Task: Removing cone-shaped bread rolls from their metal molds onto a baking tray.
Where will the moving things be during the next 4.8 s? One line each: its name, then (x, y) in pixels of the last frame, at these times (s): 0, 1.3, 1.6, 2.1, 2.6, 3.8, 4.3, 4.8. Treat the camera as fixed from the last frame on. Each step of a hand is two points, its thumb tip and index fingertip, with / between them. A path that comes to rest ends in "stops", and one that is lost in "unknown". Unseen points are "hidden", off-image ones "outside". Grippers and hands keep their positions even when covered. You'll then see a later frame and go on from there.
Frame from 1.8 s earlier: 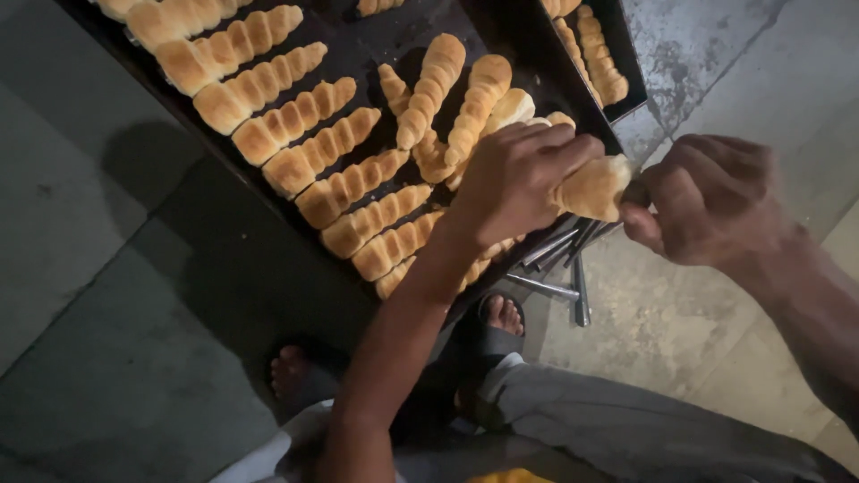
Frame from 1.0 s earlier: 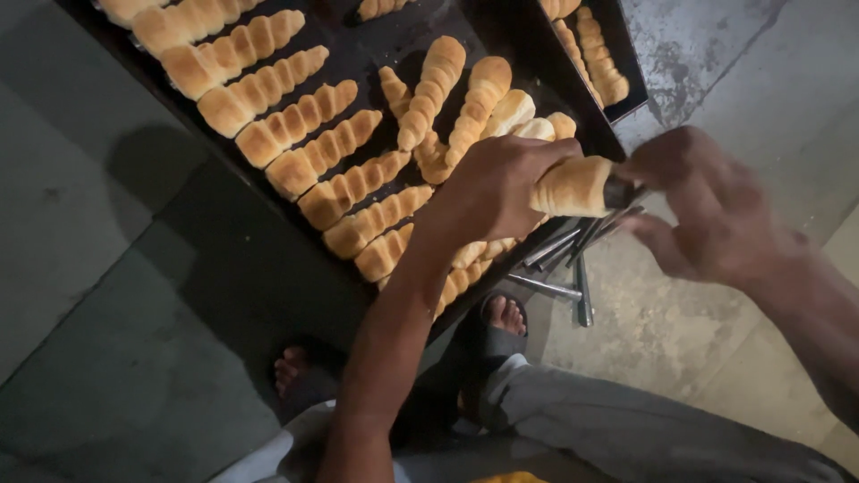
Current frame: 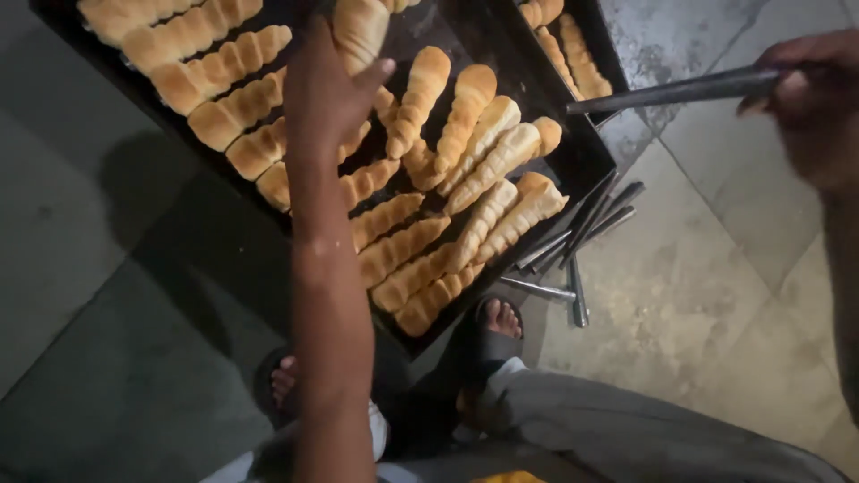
golden cone bread roll: (358, 32) (412, 80) stops
metal cone mold: (685, 91) (580, 239) (597, 210) hidden hidden hidden hidden hidden
golden cone bread roll: (404, 4) (404, 4) (390, 17) (769, 92) (719, 223) (679, 311) (581, 341) (654, 298)
left hand: (397, 70)/(326, 17) (372, 35)/(355, 5) (382, 41)/(355, 20) (668, 174)/(662, 128) (353, 145)/(335, 133) (588, 363)/(520, 302) (530, 338)/(484, 320) (563, 301)/(560, 282)
right hand: (802, 94)/(809, 82) (604, 225)/(597, 217) (610, 196)/(615, 184) (740, 128)/(770, 83) (685, 219)/(737, 228) (523, 350)/(540, 286) (497, 384)/(483, 337) (513, 327)/(527, 280)

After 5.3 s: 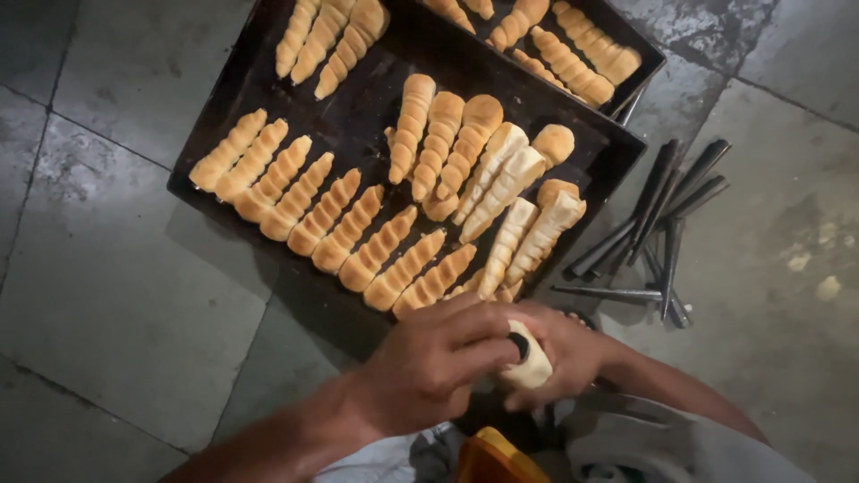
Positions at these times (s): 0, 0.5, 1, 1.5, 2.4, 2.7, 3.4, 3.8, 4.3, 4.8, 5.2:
golden cone bread roll: (528, 360) (501, 325) (515, 359) (478, 310) (470, 305) (483, 351) (365, 75) (345, 89) stops
metal cone mold: (515, 347) (484, 312) (491, 319) (442, 269) (447, 274) (418, 275) (335, 376) (467, 291) (588, 267) (592, 285) (617, 284)
golden cone bread roll: (352, 46) (352, 46) (352, 46) (352, 46) (352, 46) (352, 46) (352, 46) (352, 46) (364, 23) (551, 25) (767, 27)
left hand: (487, 357)/(512, 353) (473, 322)/(475, 325) (472, 322)/(479, 320) (441, 268)/(439, 274) (450, 279)/(443, 281) (390, 234)/(386, 248) (260, 343)/(265, 348) (443, 300)/(436, 293) (598, 281)/(595, 262) (582, 283)/(574, 259) (606, 275)/(605, 254)
right hand: (512, 406)/(480, 351) (470, 392)/(468, 282) (526, 416)/(479, 371) (464, 353)/(451, 325) (449, 346)/(448, 303) (479, 403)/(446, 364) (345, 65)/(336, 11) (342, 10)/outside (356, 13)/outside outside (775, 3)/outside

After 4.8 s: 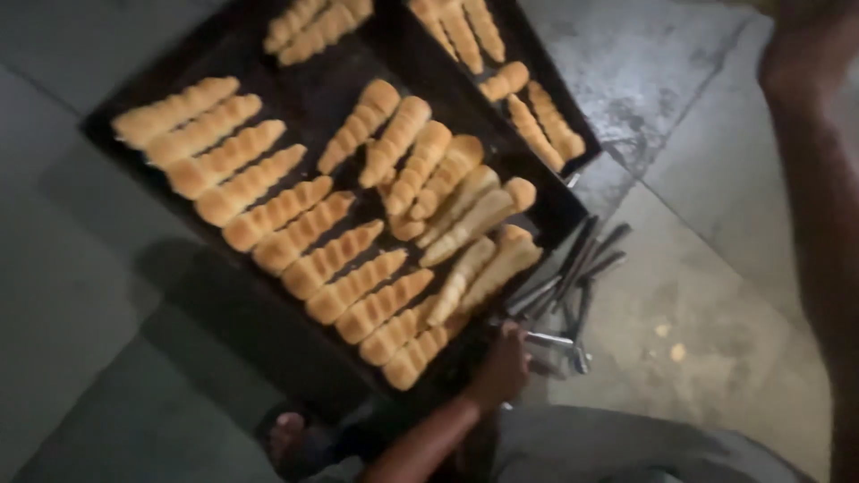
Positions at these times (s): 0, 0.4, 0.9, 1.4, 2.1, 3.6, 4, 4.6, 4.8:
metal cone mold: (537, 360) (562, 364) (557, 363) stops
golden cone bread roll: (545, 134) (703, 183) (662, 272) (580, 320) (563, 388) (584, 357) (413, 189) (388, 47) (397, 72)
metal cone mold: hidden hidden outside outside hidden outside (695, 353) (644, 301) (663, 295)
left hand: (529, 356)/(527, 332) (560, 354)/(562, 335) (648, 319)/(606, 245) (561, 314)/(565, 267) (554, 441)/(571, 373) (547, 338)/(529, 330) (423, 219)/(389, 208) (387, 88)/(346, 63) (355, 49)/(344, 52)
right hand: (795, 2)/outside (707, 173)/(742, 166) (616, 278)/(692, 235) (596, 293)/(609, 306) (601, 408)/(638, 407) (735, 437)/(768, 433) unknown

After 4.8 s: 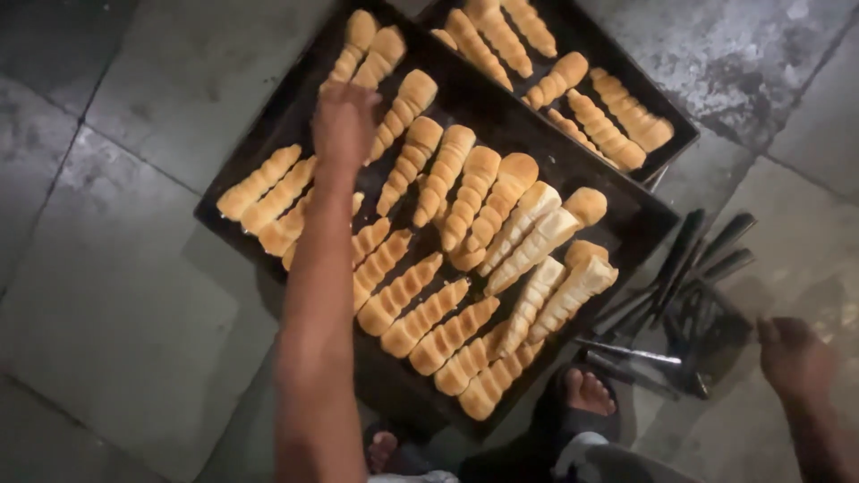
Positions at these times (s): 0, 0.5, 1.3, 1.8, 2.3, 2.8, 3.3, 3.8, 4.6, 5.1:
metal cone mold: (735, 317) (782, 314) stops
golden cone bread roll: (380, 56) (393, 68) (795, 335) (693, 286) (649, 346) (641, 372) (636, 373) (634, 385) (578, 345) (564, 380)
metal cone mold: hidden hidden outside (724, 289) (668, 343) (667, 376) (658, 376) (661, 389) (605, 353) (584, 401)
left hand: (375, 99)/(367, 103) (392, 97)/(373, 76) (621, 288)/(622, 243) (617, 299)/(622, 271) (649, 362)/(670, 356) (650, 397)/(659, 382) (632, 396)/(637, 393) (638, 400)/(641, 397) (613, 378)/(619, 341) (581, 407)/(575, 401)
right hand: (757, 320)/(765, 330) (732, 351)/(737, 350) (772, 323)/outside (692, 278)/(745, 272) (634, 357)/(680, 322) (614, 404)/(640, 357) (606, 397)/(649, 347) (612, 397)/(644, 359) (584, 381)/(604, 347) (569, 416)/(585, 392)

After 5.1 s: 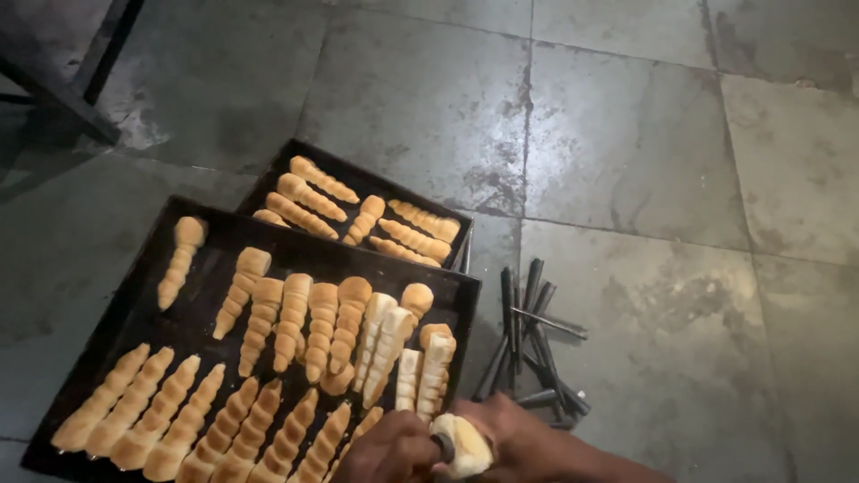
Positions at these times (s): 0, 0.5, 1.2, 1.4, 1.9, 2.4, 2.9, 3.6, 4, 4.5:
golden cone bread roll: (464, 445) (475, 458) (536, 336) (543, 331) (553, 305) (332, 307) (302, 252) (221, 248) (229, 274) (242, 274)
metal cone mold: (442, 447) (454, 461) (219, 318) (229, 315) (269, 341) (246, 400) (267, 387) outside outside outside
left hand: (446, 454)/(430, 450) (449, 469)/(431, 464) (158, 320)/(140, 316) (190, 286)/(179, 277) (250, 275)/(251, 266) (197, 333)/(193, 333) (190, 359)/(189, 357) outside outside (78, 475)/(83, 477)
right hand: (448, 470)/(452, 441) (457, 481)/(460, 448) (530, 337)/(527, 326) (533, 330)/(536, 316) (551, 317)/(560, 291) (340, 296)/(333, 288) (286, 297)/(260, 285) (210, 246)/(235, 209) (243, 244)/(248, 216) (274, 279)/(261, 271)

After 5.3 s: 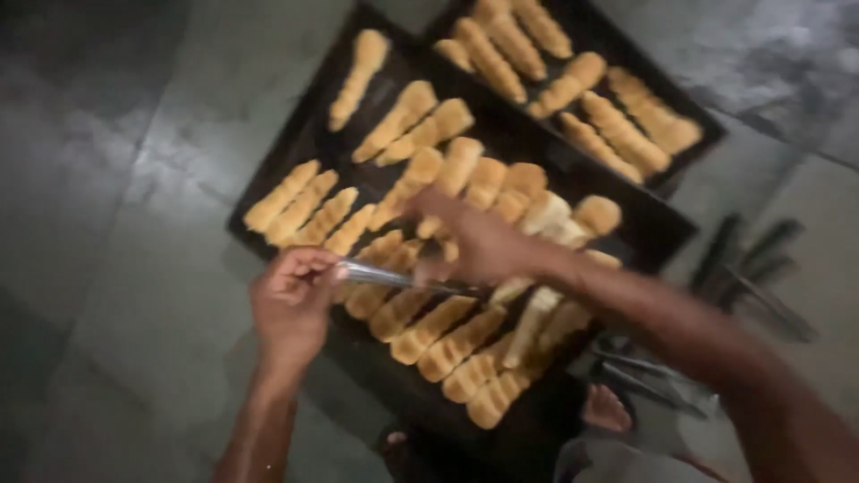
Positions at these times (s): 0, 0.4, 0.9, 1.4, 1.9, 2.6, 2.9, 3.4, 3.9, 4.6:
metal cone mold: (396, 278) (753, 300) (742, 337) (804, 429) (804, 429) (804, 429) (804, 429) hidden hidden hidden
golden cone bread roll: (358, 78) (358, 78) (370, 91) (498, 169) (852, 272) outside outside (657, 467) (577, 461) outside
metal cone mold: hidden hidden hidden hidden outside outside outside (692, 470) outside outside
left hand: (340, 270)/(334, 261) (378, 98)/(367, 88) (371, 124)/(356, 115) (466, 191)/(475, 190) (546, 310)/(551, 278) (456, 315)/(464, 308) (501, 311)/(505, 306) outside/(694, 452) (586, 472)/(573, 452) outside
right hand: (417, 264)/(404, 210) (727, 313)/(741, 306) (767, 354)/(786, 351) outside (855, 258)/outside outside outside outside/(657, 436) outside outside

